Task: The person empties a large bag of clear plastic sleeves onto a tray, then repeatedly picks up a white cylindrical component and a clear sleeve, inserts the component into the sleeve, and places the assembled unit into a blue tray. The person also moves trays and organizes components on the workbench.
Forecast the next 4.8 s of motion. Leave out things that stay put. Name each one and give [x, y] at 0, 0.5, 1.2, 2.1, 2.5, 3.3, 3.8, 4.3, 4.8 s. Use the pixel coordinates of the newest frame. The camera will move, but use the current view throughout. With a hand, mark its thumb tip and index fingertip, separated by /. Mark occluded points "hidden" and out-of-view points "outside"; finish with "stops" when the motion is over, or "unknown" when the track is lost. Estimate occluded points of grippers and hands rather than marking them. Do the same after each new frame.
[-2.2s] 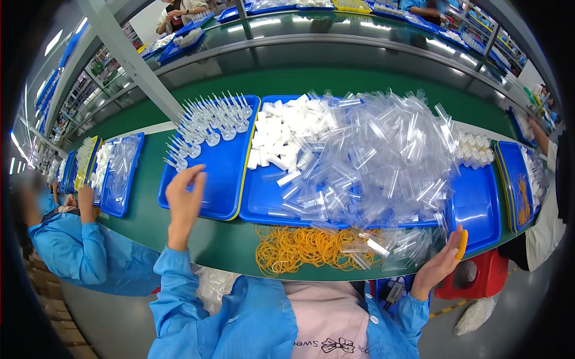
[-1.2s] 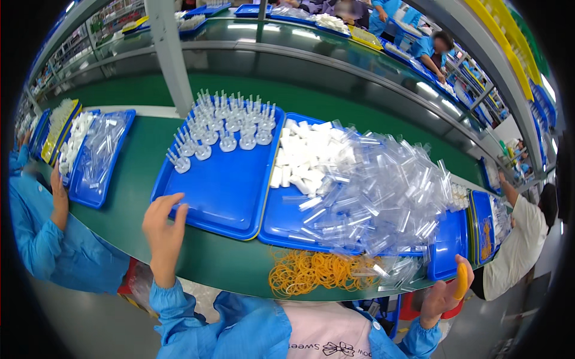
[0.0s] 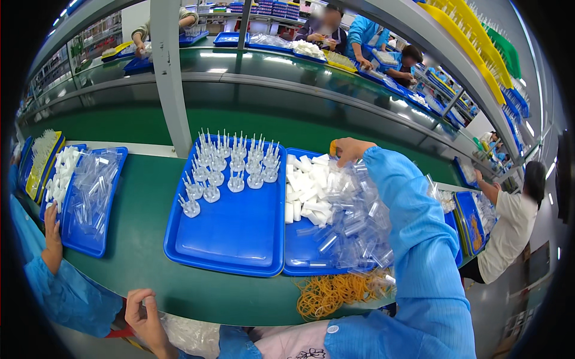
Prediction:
pile of clear plastic sleeves: [359, 215] [359, 215] [359, 215] [359, 215] [359, 215] [374, 219] [366, 215] [366, 219] [371, 222]
left hand: [150, 295]/[151, 294] [152, 300]/[154, 300] [153, 296]/[154, 294] [342, 148]/[334, 147] [330, 159]/[321, 146] [390, 154]/[384, 161] [385, 150]/[376, 159] [387, 154]/[381, 165] [391, 169]/[385, 169]
right hand: [340, 167]/[337, 155] [346, 178]/[340, 165] [350, 173]/[343, 160] [407, 278]/[412, 265] [407, 280]/[412, 269] [459, 225]/[461, 210] [393, 157]/[383, 160] [384, 166]/[383, 167] [401, 166]/[390, 173]

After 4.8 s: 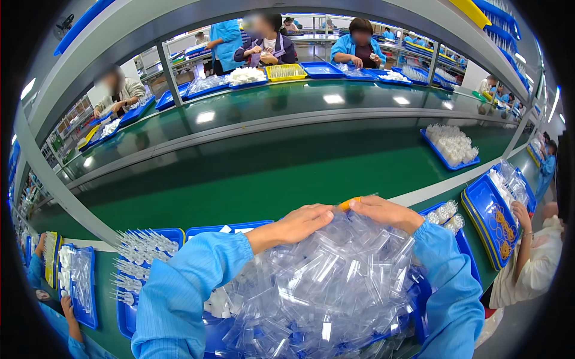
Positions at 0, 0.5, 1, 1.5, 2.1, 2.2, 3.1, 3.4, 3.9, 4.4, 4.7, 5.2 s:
pile of clear plastic sleeves: [331, 283] [325, 289] [324, 289] [333, 285] [383, 296] stops
assembled white cylindrical unit: hidden hidden hidden [424, 265] [433, 267] [444, 266] [465, 244] stops
left hand: [332, 216]/[335, 209] [329, 231]/[327, 214] [314, 232]/[321, 218] [301, 202]/[312, 202] [368, 187]/[364, 181] [394, 197]/[388, 187] [431, 211]/[414, 195] [395, 202]/[397, 196] [392, 223]/[395, 205] [386, 219]/[408, 203] [388, 218]/[417, 208] [412, 214]/[418, 213]
right hand: [351, 203]/[344, 211] [347, 217]/[337, 221] [344, 218]/[335, 225] [408, 196]/[400, 183] [435, 275]/[442, 260] [447, 271]/[452, 255] [462, 248]/[476, 209] [457, 222]/[461, 194] [439, 198]/[437, 180] [436, 279]/[437, 252] [424, 294]/[420, 254] [427, 293]/[420, 258]

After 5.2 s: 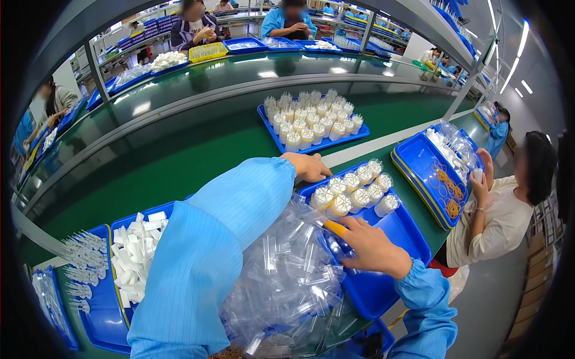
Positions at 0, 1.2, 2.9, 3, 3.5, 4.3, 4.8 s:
left hand: [322, 180]/[332, 177] [299, 191]/[317, 172] [290, 181]/[315, 163] [291, 181]/[314, 165] [297, 176]/[303, 168] [296, 185]/[296, 168] [292, 173]/[293, 163]
right hand: [348, 264]/[330, 226] [358, 270]/[349, 248] [372, 280]/[355, 268] [370, 281]/[355, 268] [376, 274]/[378, 262] [373, 273]/[369, 258] [372, 274]/[368, 261]

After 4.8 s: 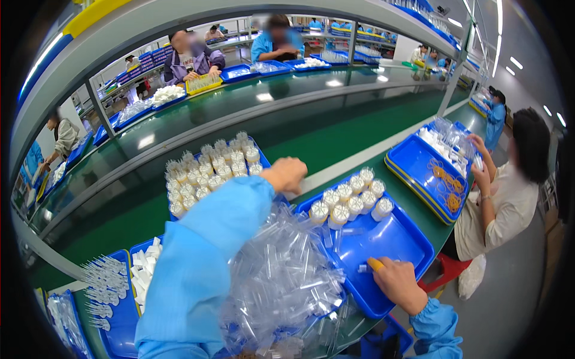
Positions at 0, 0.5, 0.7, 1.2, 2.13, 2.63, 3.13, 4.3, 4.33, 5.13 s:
pile of clear plastic sleeves: [280, 278] [280, 278] [280, 278] [235, 296] [251, 275] stops
clear plastic sleeve: hidden hidden hidden hidden hidden hidden hidden [59, 264] [56, 267] [164, 276]
left hand: [296, 191]/[296, 181] [241, 220]/[252, 197] [237, 244]/[241, 218] [185, 222]/[219, 216] [154, 336]/[146, 319] [155, 350]/[147, 336] [147, 351]/[140, 338] [59, 263]/[56, 261] [58, 264]/[54, 262] [173, 289]/[165, 267]
right hand: [379, 276]/[374, 264] [383, 268]/[378, 256] [366, 263]/[362, 242] [237, 274]/[224, 257] [130, 272]/[111, 256] [138, 261]/[146, 250] [164, 304]/[157, 292] [188, 339]/[183, 334] [188, 338]/[183, 333] outside

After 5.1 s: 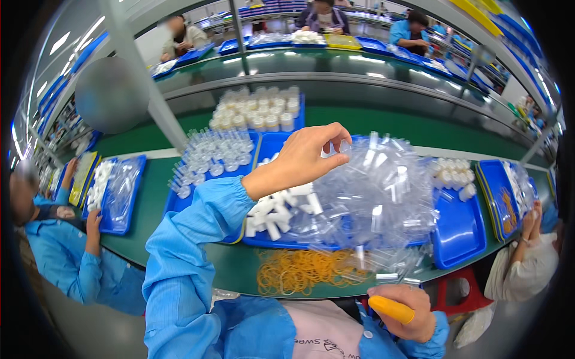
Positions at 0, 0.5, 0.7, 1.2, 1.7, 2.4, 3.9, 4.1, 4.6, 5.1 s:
pronged plastic holder: hidden hidden hidden hidden [201, 169] [321, 298] [292, 272] [254, 237] [239, 242] [271, 274]
white foam wedge: hidden [398, 287] [401, 285] [446, 305] [431, 300] [367, 277] [300, 266] [259, 229] [246, 234] [280, 273]
white foam wedge: hidden hidden hidden hidden hidden hidden hidden hidden [285, 227] [312, 238]
left hand: [344, 161]/[346, 141] [246, 154]/[247, 136] [226, 180]/[225, 168] [215, 155]/[217, 147] [194, 169]/[196, 156] [309, 311]/[313, 301] [284, 281]/[281, 270] [247, 243]/[244, 232] [228, 243]/[227, 234] [256, 275]/[261, 271]
right hand: [378, 307]/[372, 299] [396, 296]/[398, 282] [398, 291]/[408, 268] [455, 302]/[459, 293] [442, 300]/[437, 291] [381, 271]/[375, 260] [327, 266]/[328, 253] [316, 222]/[321, 211] [298, 226]/[297, 223] [326, 231]/[323, 217]

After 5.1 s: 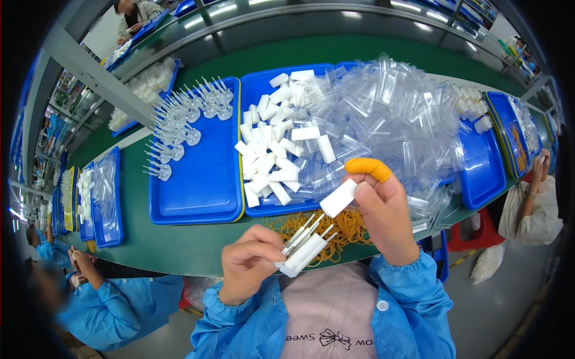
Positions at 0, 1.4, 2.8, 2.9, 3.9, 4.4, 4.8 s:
pronged plastic holder: [295, 257] [295, 256] [260, 217] [268, 223] [273, 220] [285, 231] [295, 233]
white foam wedge: [306, 252] [311, 252] [267, 205] [276, 210] [282, 210] [295, 224] [306, 230]
white foam wedge: [339, 198] [331, 232] [262, 203] [271, 206] [275, 204] [291, 221] [301, 227]
white foam wedge: [326, 149] [326, 149] [326, 149] [326, 149] [326, 159] [326, 165] [322, 181]
left hand: [277, 263]/[282, 256] [291, 272]/[286, 247] [248, 226]/[245, 213] [258, 231]/[256, 220] [260, 231]/[257, 216] [275, 242]/[273, 237] [290, 248]/[291, 243]
right hand: [357, 187]/[347, 166] [345, 214]/[344, 201] [335, 208]/[333, 191] [341, 206]/[341, 182] [313, 152]/[324, 137] [343, 146]/[334, 120] [333, 156]/[313, 140]

